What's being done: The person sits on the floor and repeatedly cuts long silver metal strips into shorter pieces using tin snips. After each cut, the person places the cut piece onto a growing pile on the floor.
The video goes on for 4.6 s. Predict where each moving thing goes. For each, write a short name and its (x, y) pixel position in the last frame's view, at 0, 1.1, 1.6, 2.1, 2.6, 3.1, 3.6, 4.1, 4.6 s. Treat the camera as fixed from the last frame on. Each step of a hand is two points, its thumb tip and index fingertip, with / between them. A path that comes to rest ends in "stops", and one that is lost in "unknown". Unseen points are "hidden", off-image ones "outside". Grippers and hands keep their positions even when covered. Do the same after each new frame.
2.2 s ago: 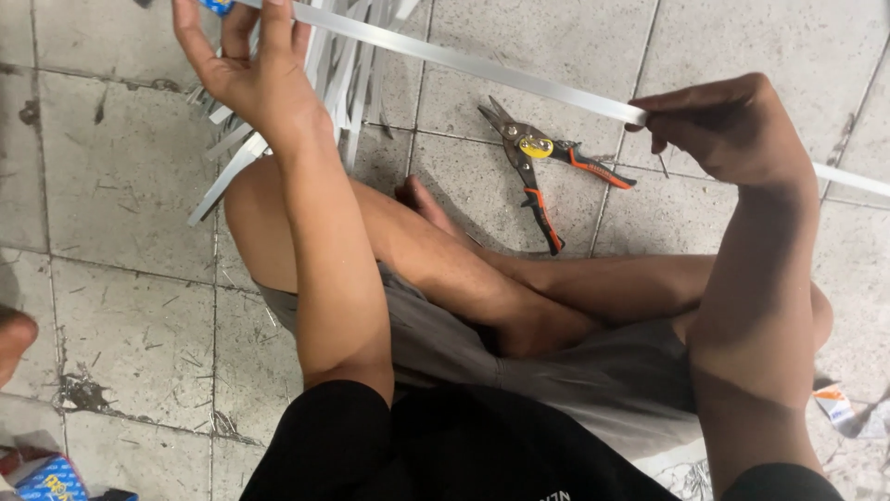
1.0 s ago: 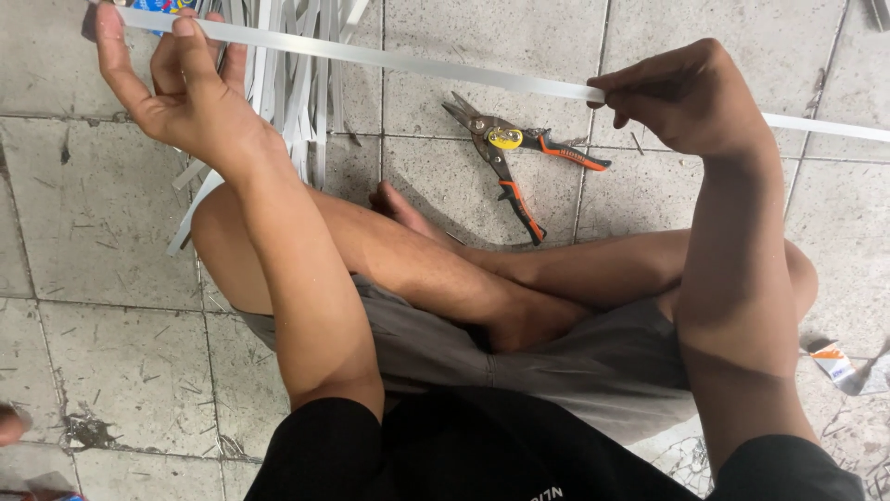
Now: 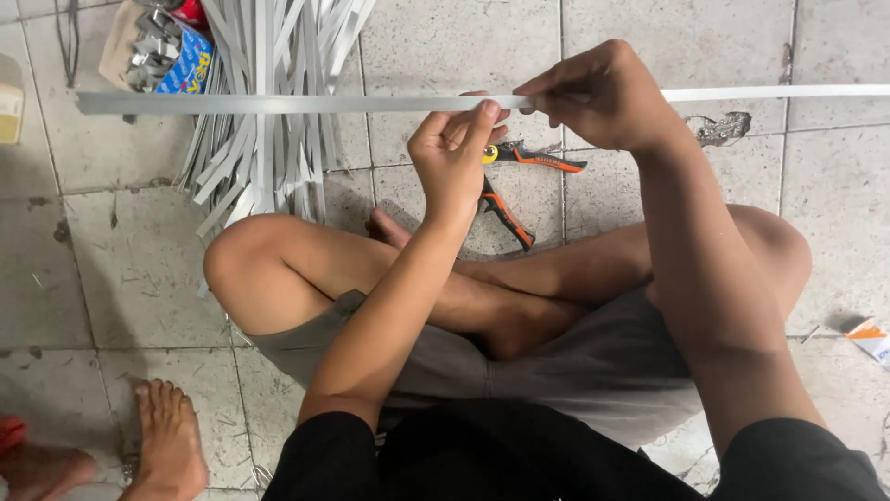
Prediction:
tin snips with orange and black handles: (503, 167) (518, 161) (494, 176) (473, 164) (476, 164) (527, 151) (524, 165) stops
long silver metal strip: (512, 102) (496, 80) (498, 65) (506, 67) (554, 64) (741, 14) (741, 14) (593, 35) (477, 95)
short silver metal strip: (306, 103) (227, 108) (243, 96) (258, 96) (253, 100) (264, 81) (271, 67) (183, 72) (203, 127)
left hand: (490, 110)/(490, 116) (424, 88)/(418, 95) (403, 74)/(399, 81) (400, 77)/(398, 79) (404, 81)/(399, 80) (236, 139)/(224, 126) (226, 156)/(221, 163) (346, 81)/(340, 78) (373, 103)/(371, 95)
right hand: (531, 98)/(519, 95) (538, 214)/(540, 170) (488, 248)/(477, 214) (459, 237)/(455, 207) (460, 226)/(455, 188) (551, 205)/(568, 135) (649, 40)/outside (582, 36)/(575, 31) (499, 104)/(498, 100)

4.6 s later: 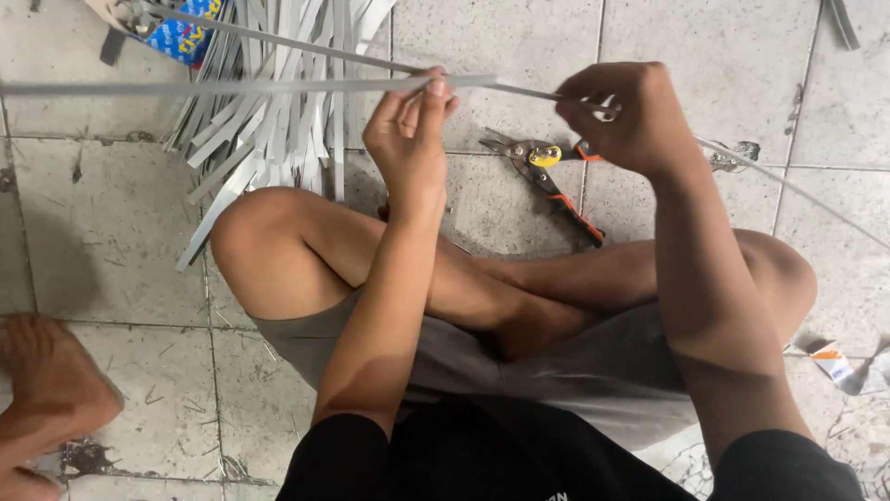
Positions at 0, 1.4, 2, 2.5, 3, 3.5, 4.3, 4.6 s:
long silver metal strip: (549, 96) (550, 112) (555, 132) (556, 130) (557, 130) (555, 129) (574, 105) (586, 102)
short silver metal strip: (250, 86) (388, 51) (397, 70) (399, 70) (402, 70) (397, 64) (401, 52) (414, 58)
left hand: (439, 88)/(438, 78) (235, 4)/outside outside outside outside outside (236, 10)/outside (238, 16)/outside
right hand: (561, 107)/(561, 103) (598, 119)/(580, 119) (620, 141)/(579, 147) (612, 141)/(575, 136) (610, 140)/(571, 138) (613, 140)/(575, 145) (635, 113)/(631, 113) (634, 111)/(630, 111)

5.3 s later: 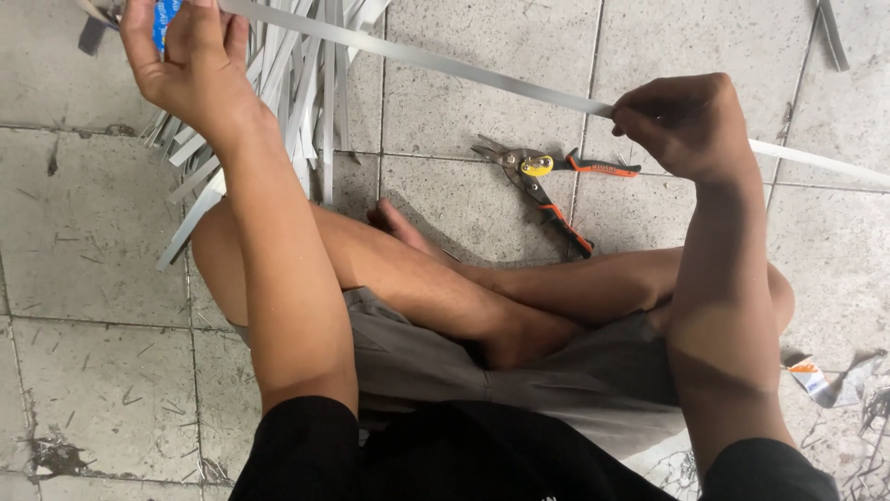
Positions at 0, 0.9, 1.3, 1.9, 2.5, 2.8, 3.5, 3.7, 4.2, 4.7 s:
tin snips with orange and black handles: (541, 175) (541, 175) (541, 175) (541, 175) (531, 169) (510, 148) (505, 137) (508, 139) (530, 163) (526, 170)
long silver metal strip: (570, 102) (594, 113) (569, 124) (557, 97) (572, 65) (565, 58) (565, 61) (716, 89) (759, 93) (759, 93)
short silver metal strip: (389, 50) (386, 60) (361, 84) (277, 60) (280, 10) (283, 8) (274, 5) (252, 2) hidden hidden
left hand: outside (332, 25)/(285, 10) (548, 122)/(542, 107) (504, 89)/(506, 85) (477, 43)/(476, 38) (474, 39)/(473, 33) (479, 39)/(478, 34) (477, 39)/(477, 37) (263, 115)/(250, 105) (231, 89)/(225, 69)
right hand: (619, 115)/(615, 118) (618, 121)/(615, 117) (582, 132)/(586, 123) (545, 243)/(584, 137) (531, 233)/(511, 204) (500, 210)/(482, 185) (492, 199)/(480, 169) (489, 193)/(486, 195) (539, 195)/(568, 148) (685, 90)/(726, 40)

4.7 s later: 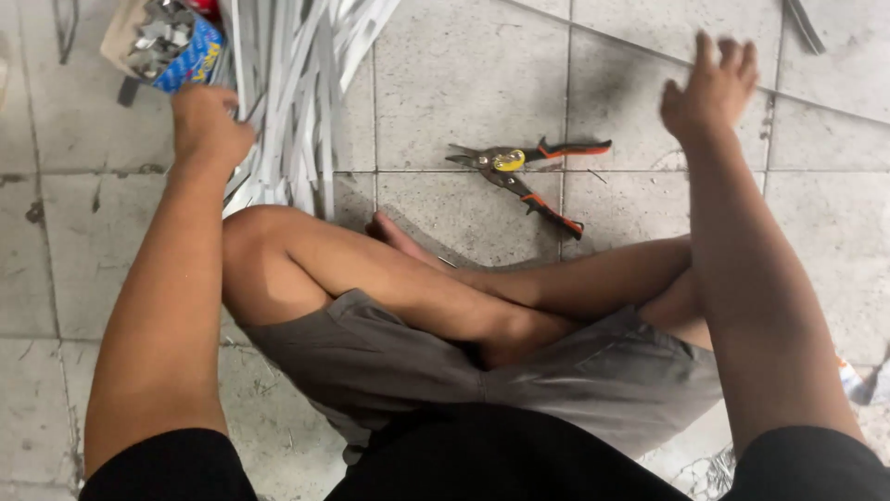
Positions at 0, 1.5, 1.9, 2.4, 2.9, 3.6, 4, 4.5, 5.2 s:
long silver metal strip: (709, 70) (526, 128) (513, 120) (513, 125) (515, 132) (512, 125) (516, 130) (541, 122) (535, 118)
short silver metal strip: hidden (284, 98) (326, 85) (338, 86) (356, 90) (363, 85) (360, 86) (380, 85) (381, 84)
left hand: (246, 123)/(241, 106) (481, 125)/(480, 131) (317, 72)/(275, 49) (205, 49)/(154, 47) (265, 56)/(211, 42) (277, 59)/(224, 46) (271, 55)/(220, 47) (253, 52)/(201, 51) (246, 52)/(194, 54)
right hand: (670, 82)/(704, 30) (515, 129)/(516, 123) (536, 124)/(529, 112) (543, 128)/(536, 120) (545, 138)/(532, 126) (544, 130)/(529, 115) (546, 138)/(528, 120) (583, 131)/(566, 121) (592, 131)/(587, 119)

